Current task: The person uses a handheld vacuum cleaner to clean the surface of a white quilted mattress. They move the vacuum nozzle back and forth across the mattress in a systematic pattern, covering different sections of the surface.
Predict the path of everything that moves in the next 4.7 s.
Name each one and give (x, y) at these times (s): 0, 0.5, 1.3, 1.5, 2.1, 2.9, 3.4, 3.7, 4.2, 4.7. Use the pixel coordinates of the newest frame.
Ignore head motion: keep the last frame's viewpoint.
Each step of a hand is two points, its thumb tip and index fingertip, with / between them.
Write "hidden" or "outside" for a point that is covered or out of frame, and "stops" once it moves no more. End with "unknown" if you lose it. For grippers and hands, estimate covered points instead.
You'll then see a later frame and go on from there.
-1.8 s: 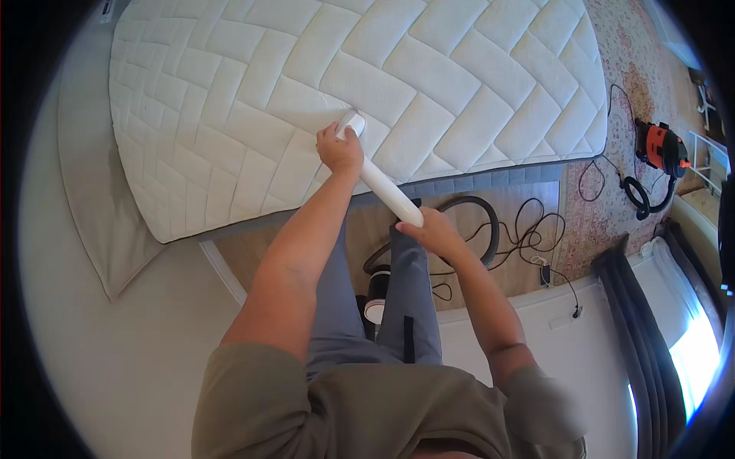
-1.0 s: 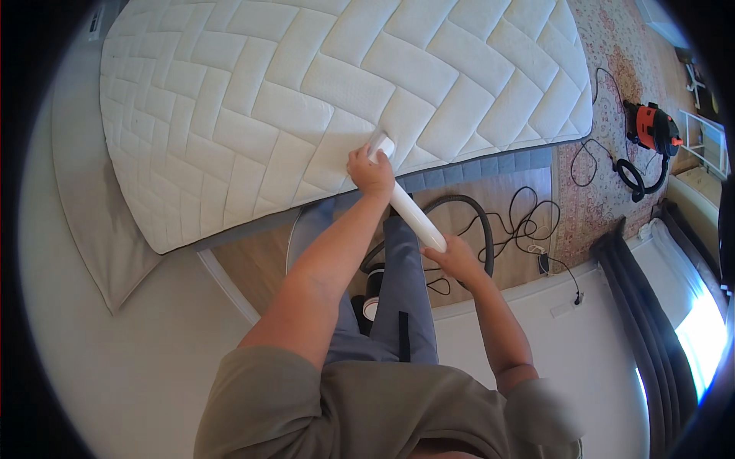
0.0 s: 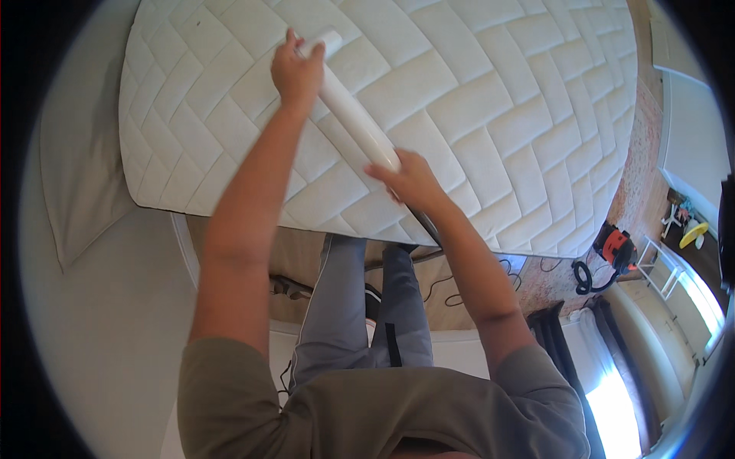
white vacuum wand with nozzle and hose: (354, 115) (319, 89) (371, 153) (377, 162) (405, 198) (434, 242) (450, 263) (457, 272) (469, 288) (507, 277)
left hand: (324, 47)/(289, 31) (290, 32)/(276, 27) (343, 90)/(330, 84) (350, 99)/(336, 91) (378, 133)/(368, 122) (413, 185)/(402, 172) (432, 209)/(422, 196) (442, 221)/(434, 208) (459, 240)/(452, 229) (506, 227)/(492, 199)
right hand: (366, 169)/(381, 176) (324, 124)/(342, 135) (382, 199)/(394, 205) (389, 207)/(399, 211) (416, 239)/(422, 240) (445, 278)/(448, 274) (458, 296)/(461, 292) (465, 304)/(466, 298) (474, 319)/(477, 314) (505, 309)/(504, 309)

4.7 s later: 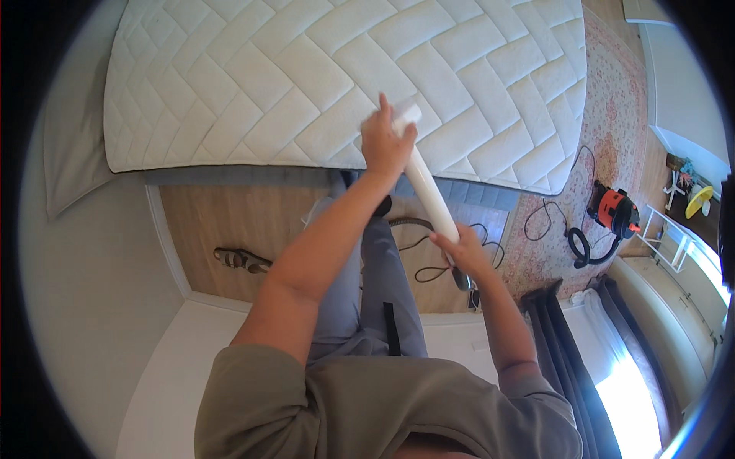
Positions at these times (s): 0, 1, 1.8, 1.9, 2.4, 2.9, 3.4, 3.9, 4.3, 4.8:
white vacuum wand with nozzle and hose: (426, 189) (361, 60) (406, 131) (407, 134) (415, 147) (431, 173) (454, 211) (481, 217) (376, 26) outside
left hand: (411, 127)/(382, 95) (340, 17)/(330, 13) (382, 76)/(370, 68) (383, 77)/(371, 69) (392, 89)/(380, 80) (410, 116)/(398, 105) (438, 157)/(426, 146) (460, 164)/(441, 139) outside outside
right hand: (432, 235)/(438, 242) (371, 85)/(386, 105) (418, 165)/(428, 179) (419, 167)/(429, 181) (428, 181)/(435, 193) (442, 209)/(448, 216) (464, 245)/(468, 248) (489, 260)/(492, 264) (386, 77)/(396, 80) outside

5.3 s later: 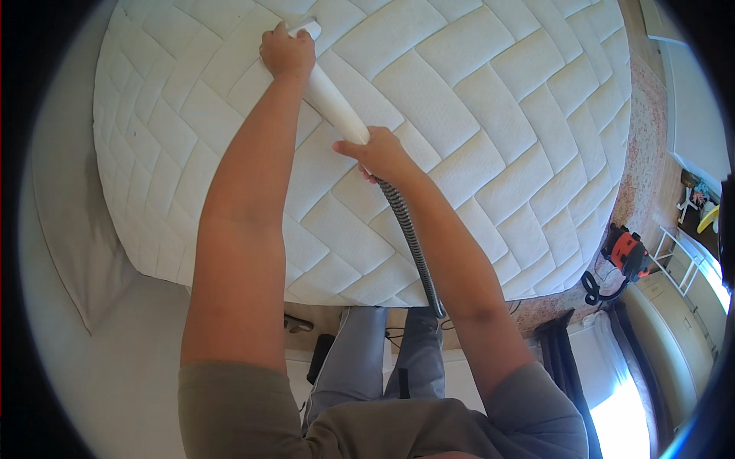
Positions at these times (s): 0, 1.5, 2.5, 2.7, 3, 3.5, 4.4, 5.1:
white vacuum wand with nozzle and hose: (332, 101) (369, 155) (402, 197) (407, 205) (416, 220) (438, 249) (468, 298) (483, 331)
left hand: (303, 31)/(284, 24) (342, 74)/(328, 63) (375, 112)/(360, 99) (383, 121)/(368, 107) (394, 136)/(378, 121) (422, 176)/(408, 160) (461, 242)/(451, 229) (481, 286)/(477, 274)
right hand: (336, 147)/(354, 156) (372, 207)/(388, 209) (405, 247)/(414, 245) (410, 255)/(419, 251) (419, 268)/(426, 263) (440, 293)/(446, 287) (469, 332)/(470, 326) (479, 356)/(481, 349)

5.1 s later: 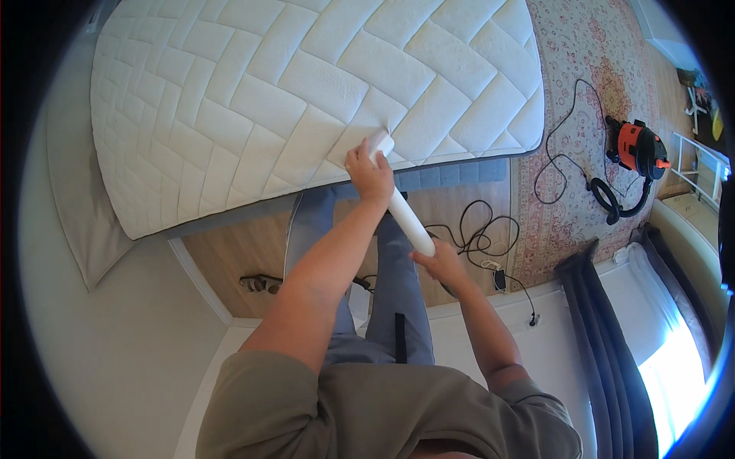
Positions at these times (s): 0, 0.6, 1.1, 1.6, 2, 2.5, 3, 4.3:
white vacuum wand with nozzle and hose: (405, 217) (414, 200) (217, 76) (174, 32) (187, 37) (181, 47) (182, 53) (191, 76)
left hand: (379, 154)/(366, 140) (383, 144)/(341, 122) (194, 41)/(169, 45) (162, 11)/(151, 17) (172, 15)/(159, 21) (170, 20)/(156, 24) (172, 24)/(158, 27) (179, 41)/(163, 45)
right hand: (412, 256)/(424, 253) (427, 256)/(438, 254) (227, 111)/(247, 104) (163, 50)/(179, 49) (172, 51)/(188, 56) (172, 62)/(186, 66) (171, 69)/(185, 73) (182, 94)/(198, 98)

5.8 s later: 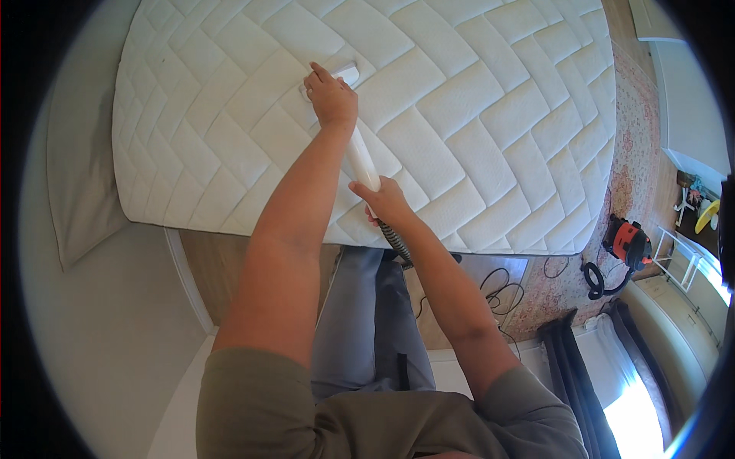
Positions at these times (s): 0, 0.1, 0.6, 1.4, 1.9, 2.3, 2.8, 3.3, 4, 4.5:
white vacuum wand with nozzle and hose: (359, 155) (369, 176) (387, 222) (249, 16) (254, 5) (250, 6) (257, 16) (264, 29) (271, 41) (274, 47)
left hand: (342, 80)/(311, 65) (352, 97)/(319, 82) (366, 152)/(331, 130) outside outside outside outside outside outside (265, 2)/outside
right hand: (351, 184)/(363, 196) (360, 204)/(371, 214) (384, 261)/(396, 267) (234, 29)/(251, 42) (240, 9)/(256, 30) (239, 12)/(254, 34) (243, 25)/(257, 46) (251, 38)/(266, 60) (258, 51)/(273, 75) (261, 59)/(276, 85)

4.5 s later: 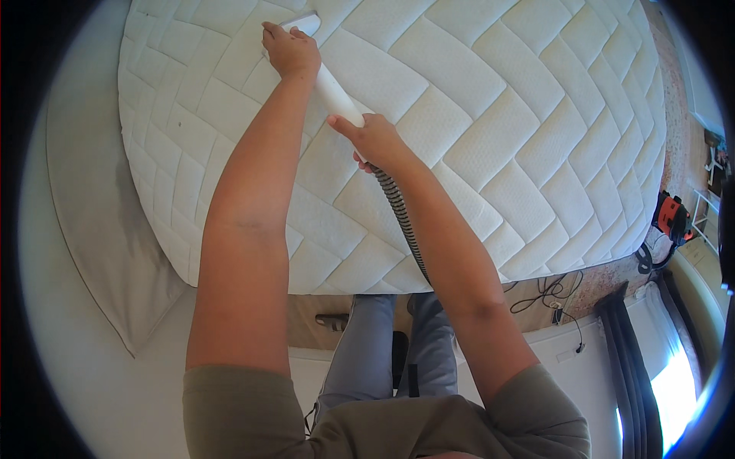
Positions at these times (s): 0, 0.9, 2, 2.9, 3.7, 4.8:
white vacuum wand with nozzle and hose: (334, 94) (356, 116) (376, 133) (408, 170) (422, 191) (452, 242)
left hand: (296, 31)/(263, 25) (316, 44)/(281, 36) (333, 57)/(298, 47) unknown
right hand: (330, 119)/(354, 145) (356, 142)/(377, 166) (379, 163)/(398, 185) (406, 200)/(419, 212) (424, 222)/(434, 232) (450, 264)/(452, 268)

